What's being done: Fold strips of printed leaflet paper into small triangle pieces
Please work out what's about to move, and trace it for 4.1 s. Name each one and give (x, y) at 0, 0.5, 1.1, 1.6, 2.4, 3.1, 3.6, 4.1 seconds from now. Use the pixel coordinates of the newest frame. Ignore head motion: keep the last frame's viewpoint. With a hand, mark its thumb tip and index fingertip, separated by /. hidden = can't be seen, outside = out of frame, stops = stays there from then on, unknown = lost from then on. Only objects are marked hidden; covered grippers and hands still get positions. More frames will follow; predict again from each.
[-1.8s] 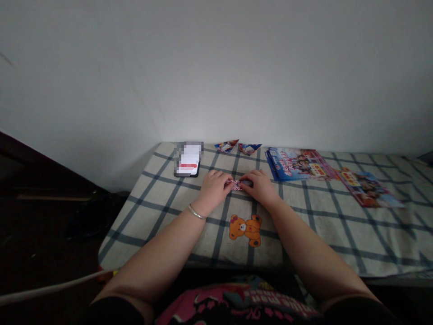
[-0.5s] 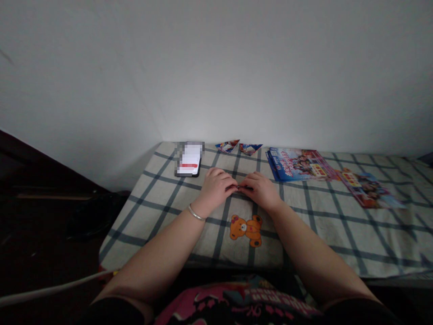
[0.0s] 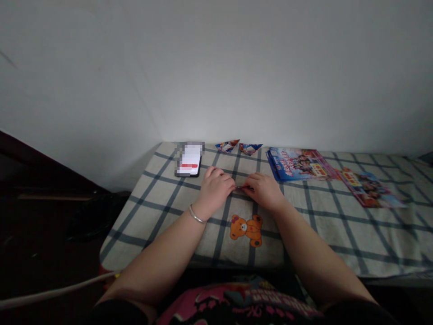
colorful folded paper boat: (239, 187) (239, 183) (239, 172) (238, 176) (242, 176) (236, 178) (237, 176) (240, 161)
left hand: (235, 186)/(233, 189) (229, 182)/(228, 183) (217, 170)/(221, 169) (222, 177)/(226, 172) (229, 183)/(235, 174) (227, 181)/(228, 178) (222, 176)/(227, 171) (223, 177)/(227, 176)
right hand: (243, 188)/(245, 190) (250, 183)/(248, 182) (256, 176)/(251, 174) (254, 176)/(247, 173) (258, 173)/(253, 173) (250, 181)/(245, 180) (253, 179)/(248, 175) (255, 165)/(252, 165)

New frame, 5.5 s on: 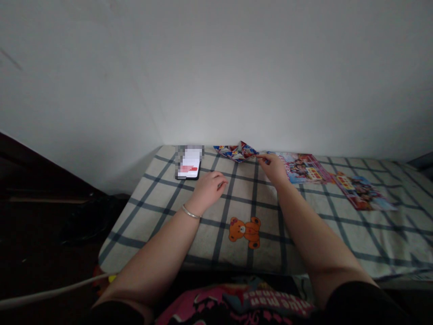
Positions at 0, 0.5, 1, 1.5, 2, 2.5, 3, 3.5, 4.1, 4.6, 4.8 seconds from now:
printed leaflet with red back: (298, 167) (298, 167) (297, 166) (297, 167) (297, 165) (297, 166) (282, 173) (255, 185) (254, 187) (243, 190) (240, 190)
right hand: (259, 160)/(256, 157) (276, 180)/(279, 171) (279, 178)/(280, 172) (282, 177)/(283, 179) (278, 176)/(283, 181) (279, 176)/(281, 179) (273, 188)/(275, 189) (251, 205)/(250, 207) (254, 207)/(255, 208) (258, 197)/(259, 198) (257, 197)/(258, 197)

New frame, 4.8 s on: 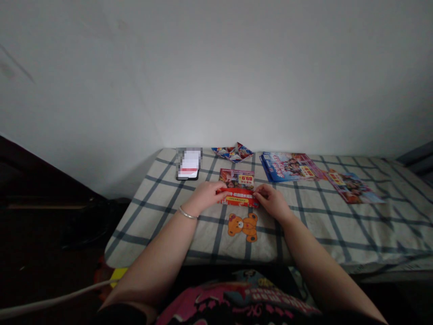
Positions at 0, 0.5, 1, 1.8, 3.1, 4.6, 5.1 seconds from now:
left hand: (228, 193)/(226, 193) (221, 183)/(225, 175) (227, 190)/(232, 183) (223, 186)/(226, 176) (218, 179)/(220, 176) (217, 177)/(219, 173) (217, 179)/(218, 179)
right hand: (254, 194)/(255, 195) (252, 184)/(254, 186) (251, 175)/(252, 177) (249, 181)/(249, 180) (247, 179)/(249, 175) (248, 177)/(249, 174) (247, 180)/(246, 178)

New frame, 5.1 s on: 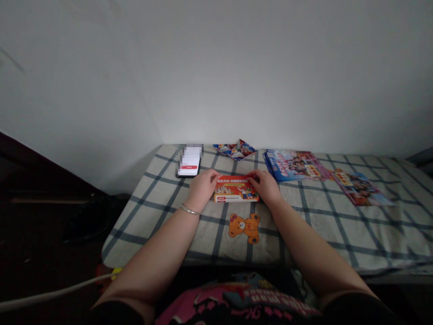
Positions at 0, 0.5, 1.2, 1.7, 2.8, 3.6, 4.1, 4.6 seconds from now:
left hand: (218, 177)/(219, 177) (219, 177)/(219, 178) (219, 177)/(222, 176) (220, 180)/(223, 183) (238, 194)/(225, 183) (240, 200)/(225, 182) (230, 202)/(224, 179) (224, 204)/(225, 182)
right hand: (249, 179)/(248, 177) (249, 178)/(247, 178) (249, 178)/(247, 177) (248, 179)/(245, 179) (237, 199)/(245, 179) (240, 202)/(245, 179) (244, 204)/(245, 179) (248, 203)/(247, 179)

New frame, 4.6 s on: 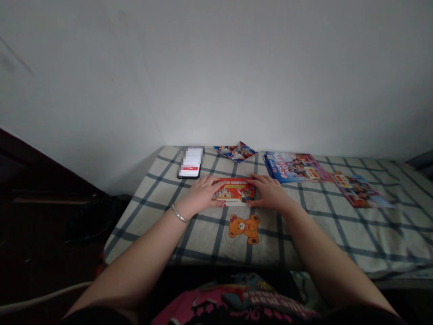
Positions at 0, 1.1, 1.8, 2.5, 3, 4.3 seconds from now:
printed leaflet with red back: (235, 191) (235, 189) (235, 182) (236, 182) (235, 182) (233, 178)
left hand: (224, 205)/(225, 183) (233, 203)/(234, 183) (233, 189)/(232, 190) (235, 190)/(233, 191) (233, 187)/(232, 188) (226, 181)/(227, 183)
right hand: (248, 204)/(247, 181) (236, 203)/(232, 190) (240, 190)/(238, 190) (240, 191)/(239, 192) (246, 189)/(244, 190) (248, 185)/(245, 185)

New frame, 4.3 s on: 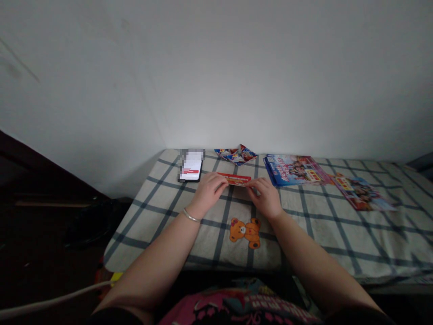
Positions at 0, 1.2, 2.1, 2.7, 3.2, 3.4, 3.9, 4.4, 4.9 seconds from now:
left hand: (227, 184)/(227, 186) (227, 187)/(229, 189) (216, 182)/(218, 183) (237, 192)/(236, 192) (233, 190)/(231, 191) (229, 187)/(228, 188) (229, 187)/(228, 188) (227, 186)/(230, 183) (225, 183)/(229, 180)
right hand: (249, 188)/(245, 187) (250, 188)/(250, 190) (259, 183)/(259, 185) (246, 191)/(243, 191) (250, 191)/(247, 191) (254, 189)/(251, 189) (248, 189)/(246, 189) (247, 195)/(244, 195) (247, 196)/(245, 197)

